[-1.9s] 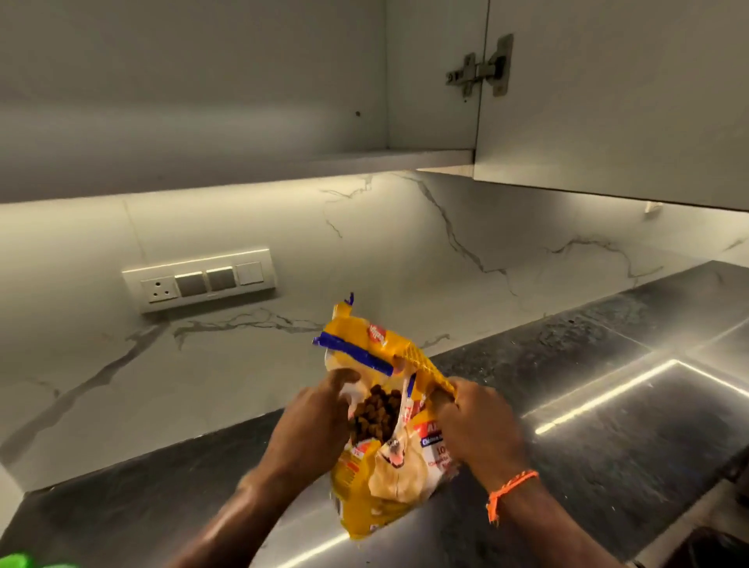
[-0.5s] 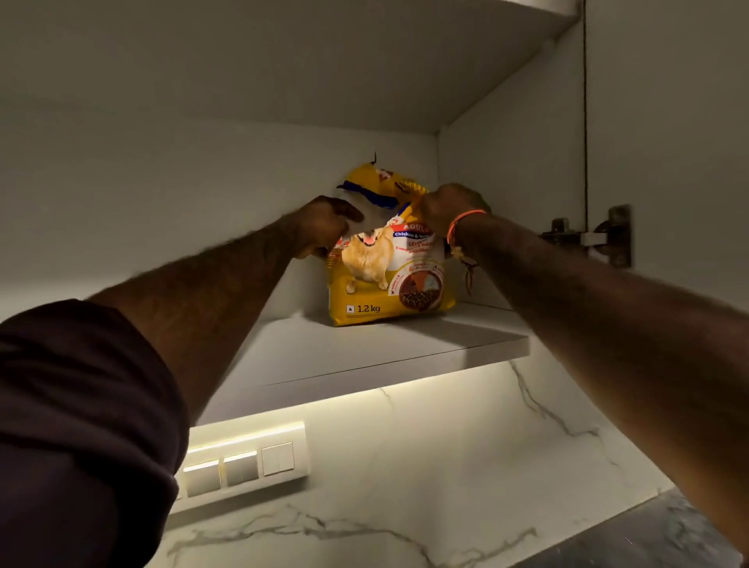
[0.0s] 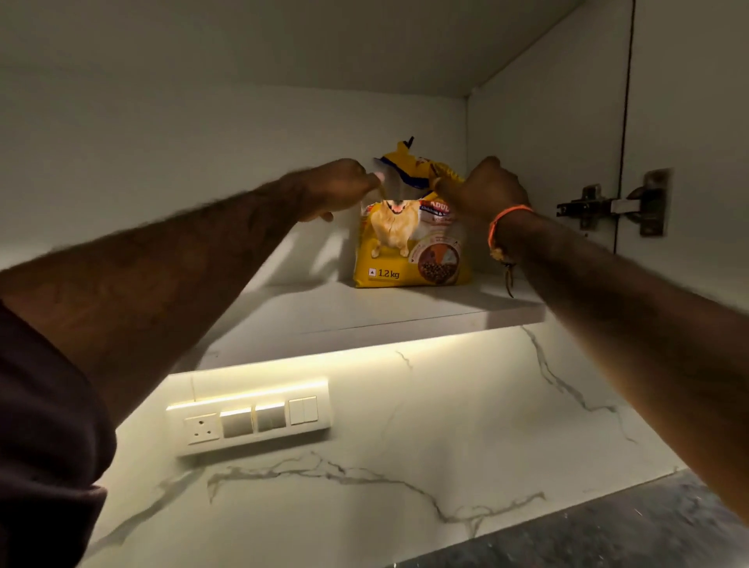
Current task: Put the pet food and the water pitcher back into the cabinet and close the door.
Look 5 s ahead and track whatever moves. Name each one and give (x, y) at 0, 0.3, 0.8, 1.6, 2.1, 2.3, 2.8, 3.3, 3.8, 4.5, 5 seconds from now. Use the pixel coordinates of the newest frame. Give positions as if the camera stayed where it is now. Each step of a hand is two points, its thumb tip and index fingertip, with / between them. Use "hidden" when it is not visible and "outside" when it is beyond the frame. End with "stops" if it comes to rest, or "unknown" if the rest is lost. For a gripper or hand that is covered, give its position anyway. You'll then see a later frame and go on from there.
green water bottle: outside outside outside outside outside outside outside (107, 206) (116, 207) stops
left hand: (382, 171)/(365, 177) (343, 218)/(320, 200) outside outside outside outside outside (78, 152)/(59, 119) (73, 174)/(16, 127) (172, 300)/(140, 219) unknown
right hand: (440, 181)/(476, 177) (399, 220)/(431, 208) outside/(235, 482) outside outside unknown

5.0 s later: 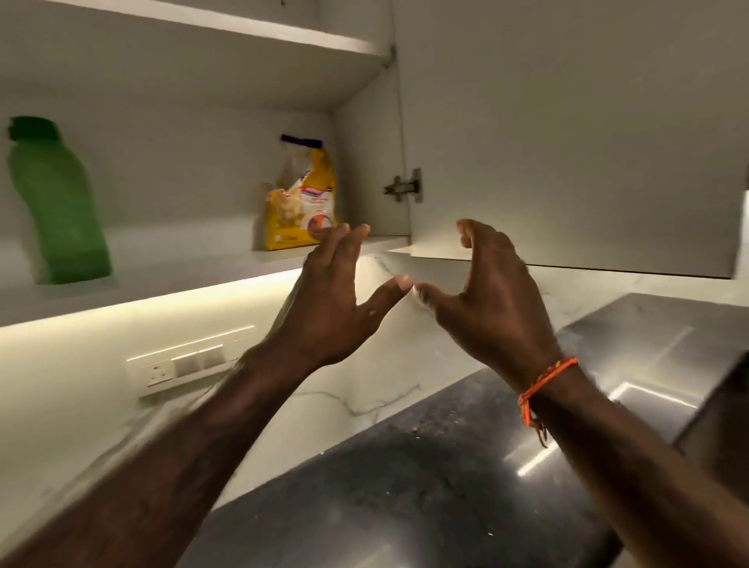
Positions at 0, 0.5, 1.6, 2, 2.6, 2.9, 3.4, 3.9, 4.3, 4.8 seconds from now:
brown cabinet door with task sheet: (568, 129) (568, 129) (431, 66) (351, 93) (262, 123) (273, 123) (251, 132) stops
left hand: (406, 274)/(364, 219) (649, 252)/(584, 120) (506, 303)/(468, 111) unknown
right hand: (414, 281)/(461, 215) (643, 212)/outside (450, 230)/(472, 205) unknown

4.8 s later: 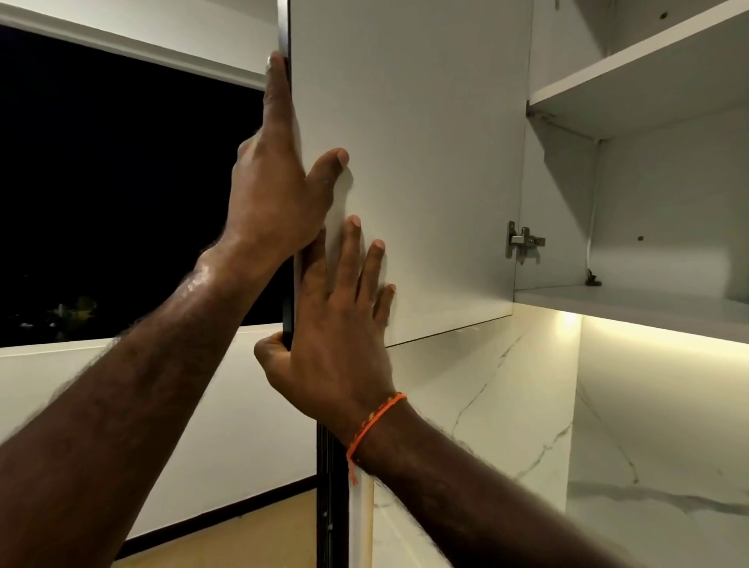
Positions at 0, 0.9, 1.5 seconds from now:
brown cabinet door labeled WS 19: (404, 152) (684, 112) (668, 131)
left hand: (344, 150)/(265, 52) outside outside
right hand: (267, 333)/(320, 223) outside outside

